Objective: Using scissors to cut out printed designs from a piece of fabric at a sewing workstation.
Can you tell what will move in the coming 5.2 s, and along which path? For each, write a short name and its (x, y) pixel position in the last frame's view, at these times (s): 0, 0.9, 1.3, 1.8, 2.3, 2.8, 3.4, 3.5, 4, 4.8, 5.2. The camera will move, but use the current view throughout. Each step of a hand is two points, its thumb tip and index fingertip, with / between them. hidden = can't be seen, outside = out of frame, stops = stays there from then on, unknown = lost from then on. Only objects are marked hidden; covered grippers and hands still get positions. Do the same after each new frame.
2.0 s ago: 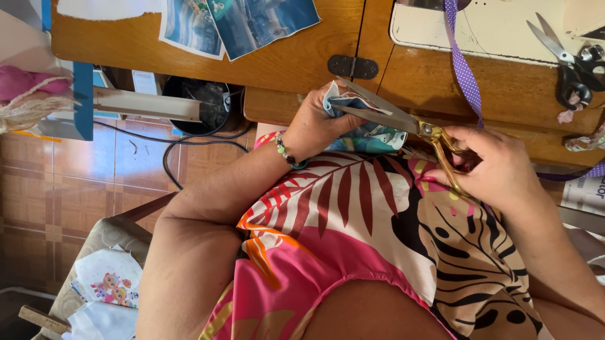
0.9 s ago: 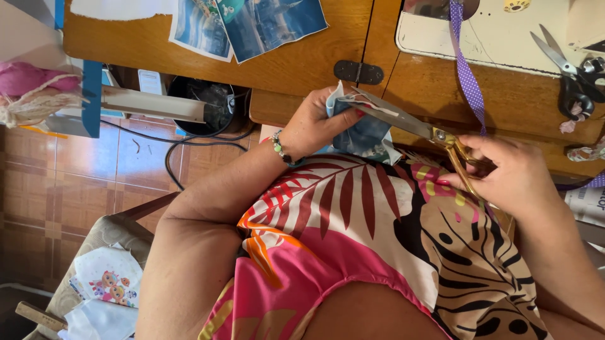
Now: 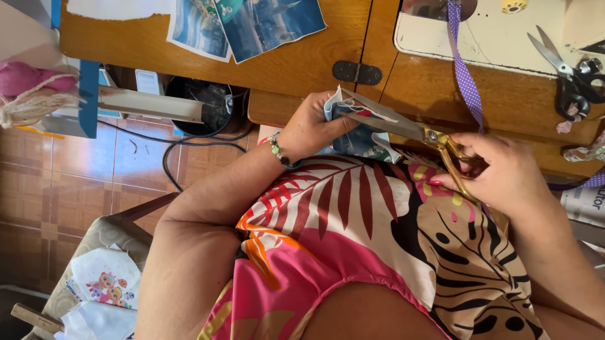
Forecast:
large gold-handled scissors: (430, 136) (429, 136) (421, 132) (420, 132) (426, 134) (418, 130) (422, 131) (417, 129) (412, 129) (425, 133) (426, 133)
left hand: (361, 118)/(367, 117) (359, 119)/(365, 117) (361, 123)/(365, 118) (362, 124)/(367, 121) (356, 118)/(363, 116) (360, 120)/(362, 120) (362, 123)/(366, 115) (365, 125)/(367, 116) (366, 125)/(358, 120) (355, 120)/(355, 115) (355, 120)/(352, 118)
right hand: (438, 185)/(452, 141) (436, 184)/(450, 143) (428, 182)/(443, 137) (427, 184)/(442, 136) (430, 183)/(445, 143) (423, 181)/(438, 134) (428, 183)/(442, 135) (425, 183)/(439, 132) (421, 180)/(433, 133) (431, 180)/(446, 138) (430, 180)/(445, 140)

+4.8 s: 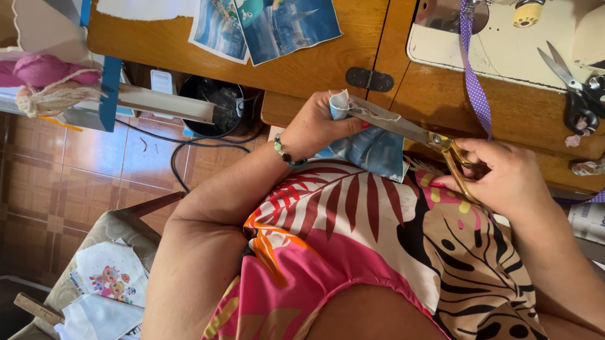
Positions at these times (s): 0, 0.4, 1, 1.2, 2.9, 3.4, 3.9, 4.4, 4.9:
large gold-handled scissors: (436, 140) (436, 140) (427, 137) (429, 139) (490, 116) (516, 147) outside outside outside
blue castle-print fabric panel: (366, 144) (364, 145) (367, 146) (367, 146) hidden (205, 190) (244, 141) (281, 154) (289, 148)
right hand: (440, 187)/(456, 146) (438, 186)/(455, 148) (432, 185)/(449, 142) (432, 186)/(449, 145) (476, 157)/(491, 126) (506, 196)/(531, 152) (592, 275)/outside outside outside

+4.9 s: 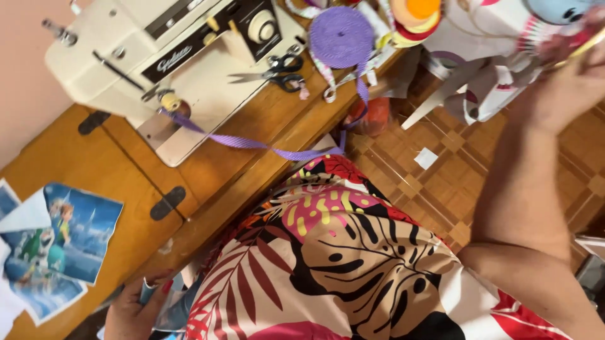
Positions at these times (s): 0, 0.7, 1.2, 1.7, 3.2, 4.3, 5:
large gold-handled scissors: (584, 49) outside hidden hidden hidden hidden hidden
blue castle-print fabric panel: (173, 302) (212, 245) (214, 245) (202, 227) (155, 212) (161, 205) (163, 203)
purple polka-dot ribbon: (241, 143) (241, 143) (241, 143) (241, 143) (241, 143) (237, 134) (257, 126)
left hand: (167, 285)/(170, 277) (215, 222)/(219, 213) (211, 228)/(210, 225) (185, 191)/(173, 195) (147, 206)/(129, 183) (190, 176)/(177, 165) (173, 138)/(154, 129)
right hand: (578, 28)/(579, 30) outside unknown

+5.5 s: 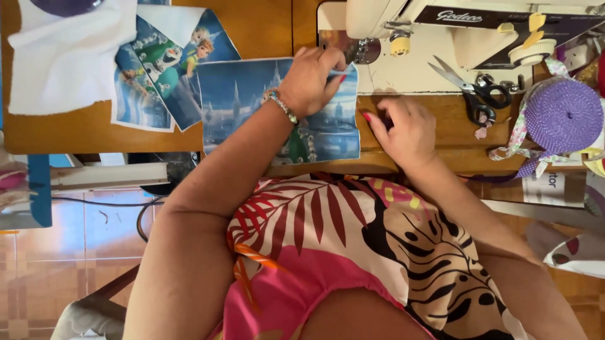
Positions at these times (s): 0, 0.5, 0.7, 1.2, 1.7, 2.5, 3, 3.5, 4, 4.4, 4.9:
blue castle-print fabric panel: (281, 111) (279, 121) (282, 127) (281, 134) (282, 132) (282, 130) (282, 129) (279, 125) stops
purple polka-dot ribbon: (387, 121) (413, 155) (405, 159) (354, 153) (363, 135) (356, 133) (346, 90) (339, 93) (335, 82) (346, 127) (349, 130)
left hand: (343, 79)/(343, 70) (341, 93)/(340, 96) (349, 107)/(346, 105) (354, 112)/(347, 111) (345, 92)/(342, 96) (348, 92)/(354, 84) (345, 84)/(347, 81) (337, 71)/(338, 73) (336, 69)/(336, 71) (337, 68)/(337, 69) (337, 67)/(339, 65)
right hand: (367, 114)/(382, 110) (401, 117)/(409, 116) (391, 112)/(403, 104) (353, 114)/(358, 97) (365, 101)/(364, 97) (359, 104)/(361, 99) (346, 101)/(355, 95) (343, 106)/(359, 97) (343, 103)/(353, 103) (344, 92)/(351, 95) (344, 89)/(351, 85)

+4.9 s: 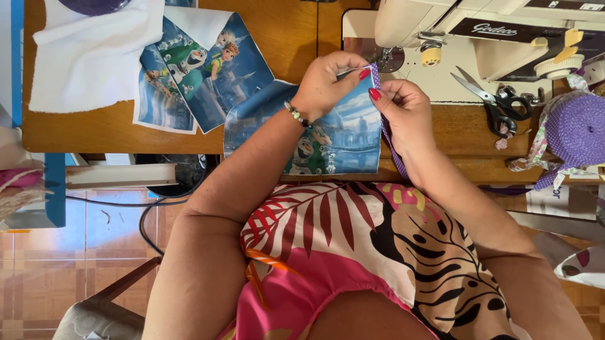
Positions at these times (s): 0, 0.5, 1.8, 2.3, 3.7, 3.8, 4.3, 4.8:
purple polka-dot ribbon: (388, 134) (384, 140) (389, 134) (375, 98) (375, 78) stops
left hand: (367, 71)/(369, 69) (368, 77)/(369, 79) (370, 107)/(376, 84) (370, 113)/(375, 88) (364, 119)/(382, 80) (365, 119)/(379, 82) (363, 115)/(382, 84) (364, 119)/(375, 86)
right hand: (372, 93)/(379, 89) (374, 102)/(378, 86) (379, 101)/(383, 89) (381, 99)/(380, 88) (382, 108)/(382, 108) (382, 108)/(381, 107) (382, 109)/(381, 108) (378, 109)/(378, 101)

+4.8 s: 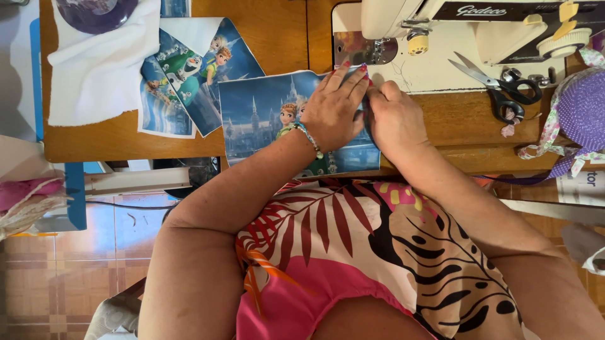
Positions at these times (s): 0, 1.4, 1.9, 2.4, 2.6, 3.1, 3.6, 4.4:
blue castle-print fabric panel: (300, 123) (309, 115) (309, 116) (308, 115) stops
purple polka-dot ribbon: (365, 72) (397, 119) stops
left hand: (359, 116)/(367, 81) (371, 106)/(381, 74) (371, 107)/(381, 75) (372, 107)/(381, 74) (371, 107)/(381, 73) (375, 109)/(381, 64) (376, 111)/(381, 66) (374, 113)/(381, 69)
right hand: (372, 105)/(371, 96) (397, 76)/(386, 63) (395, 66)/(379, 61) (395, 65)/(380, 60) (393, 67)/(380, 60) (389, 73)/(387, 41) (392, 47)/(399, 31) (404, 53)/(404, 70)

